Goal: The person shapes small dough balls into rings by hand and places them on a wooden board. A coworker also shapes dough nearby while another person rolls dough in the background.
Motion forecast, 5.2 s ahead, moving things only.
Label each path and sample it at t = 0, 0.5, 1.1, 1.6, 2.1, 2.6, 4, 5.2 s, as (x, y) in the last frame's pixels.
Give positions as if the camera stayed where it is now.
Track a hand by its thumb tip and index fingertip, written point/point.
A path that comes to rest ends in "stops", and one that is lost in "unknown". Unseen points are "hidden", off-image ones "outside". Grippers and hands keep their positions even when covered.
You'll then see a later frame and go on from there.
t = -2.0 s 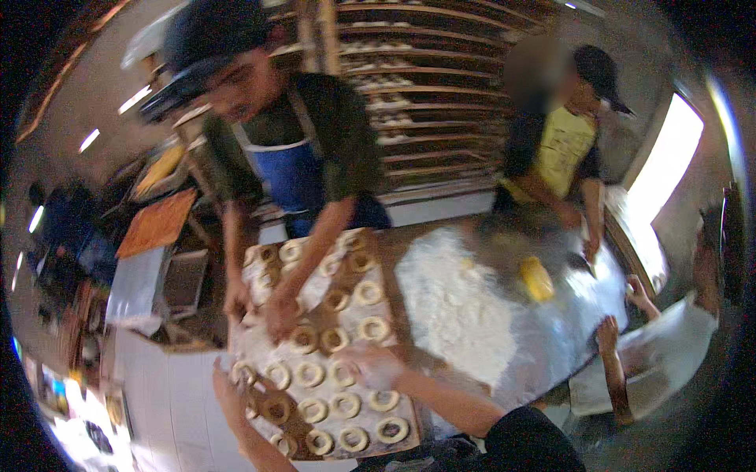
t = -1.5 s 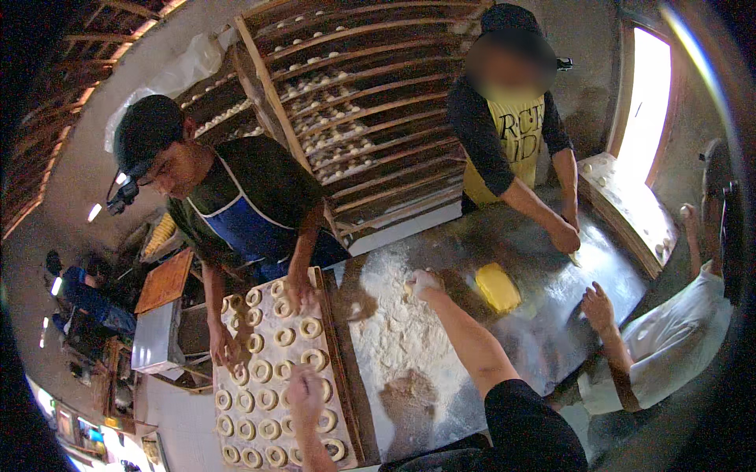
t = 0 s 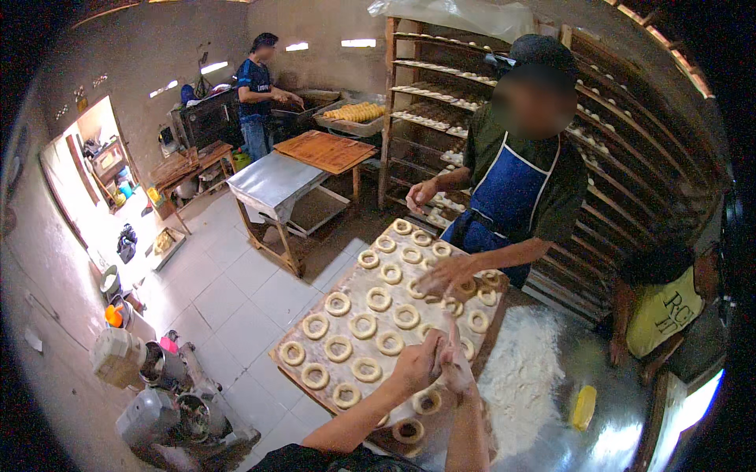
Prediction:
dough piece: (444, 354) (376, 293) (371, 260) (400, 262) (400, 262) hidden hidden hidden
left hand: (444, 346)/(442, 338) (372, 278)/(374, 278) (369, 255)/(360, 252) (251, 299)/(249, 293) (258, 357)/(259, 358) (374, 421)/(378, 411) (462, 413)/(474, 406) (512, 420)/(516, 410)
right hand: (471, 341)/(450, 321) (400, 278)/(385, 266) (372, 256)/(399, 248) (521, 342)/(528, 327) (539, 424)/(540, 415) (408, 438)/(419, 429) (502, 410)/(509, 405) (523, 394)/(529, 389)

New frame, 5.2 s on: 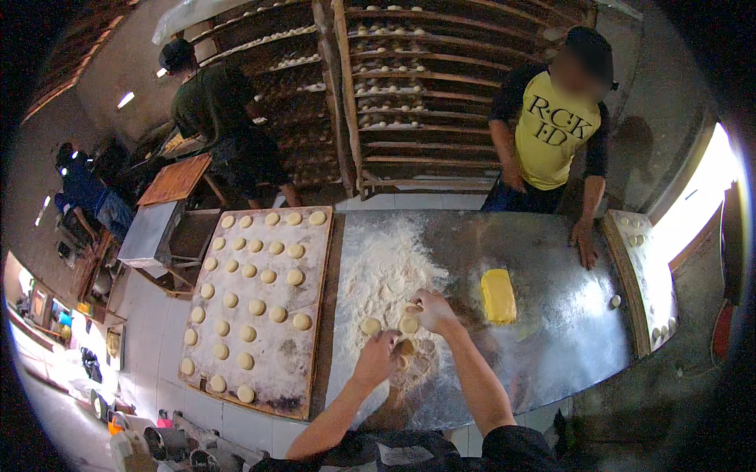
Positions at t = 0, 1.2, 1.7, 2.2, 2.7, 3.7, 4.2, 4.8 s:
dough piece: (405, 349) (366, 363) (323, 381) (300, 394) (290, 395) (284, 405) (287, 399) (287, 399)
dough piece: (246, 361) (246, 361) (246, 361) (246, 361) (246, 361) (246, 361) (285, 357) (425, 345)
dough piece: (246, 393) (246, 393) (246, 393) (246, 393) (246, 393) (250, 393) (253, 393) (394, 362)
left hand: (401, 346)/(399, 334) (347, 347)/(345, 343) (308, 361)/(309, 358) (280, 376)/(283, 372) (282, 376)/(285, 373) (265, 396)/(249, 373) (269, 390)/(260, 387) (396, 364)/(394, 349)
right hand: (411, 310)/(417, 302) (370, 343)/(353, 333) (330, 366)/(313, 344) (295, 372)/(302, 351) (302, 376)/(281, 358) (288, 389)/(298, 361) (289, 369)/(289, 351) (425, 350)/(432, 343)

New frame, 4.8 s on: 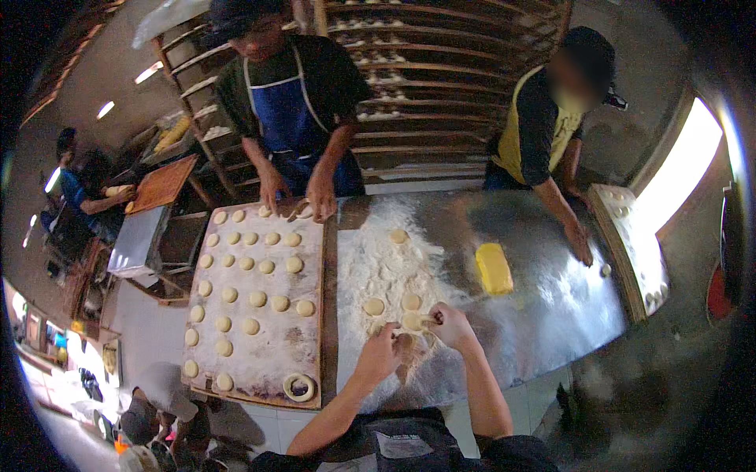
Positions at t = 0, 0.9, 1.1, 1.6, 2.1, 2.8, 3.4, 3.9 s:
dough piece: (428, 321) (336, 332) (326, 345) (289, 347) (309, 337) (295, 348) stops
dough piece: (250, 326) (250, 326) (250, 326) (250, 326) (250, 326) (250, 326) (373, 290) hidden
dough piece: (305, 308) (305, 308) (305, 308) (305, 308) (305, 308) (305, 308) (415, 285) (412, 290)
left hand: (403, 341)/(399, 327) (328, 343)/(335, 333) (321, 345)/(322, 339) (290, 339)/(291, 334) (305, 333)/(307, 329) (287, 339)/(280, 313) (378, 291)/(373, 281) (410, 300)/(403, 291)
right hand: (428, 326)/(433, 319) (357, 333)/(342, 320) (342, 330)/(333, 311) (294, 349)/(292, 319) (307, 332)/(316, 310) (315, 331)/(330, 305) (413, 292)/(415, 280) (416, 300)/(417, 283)

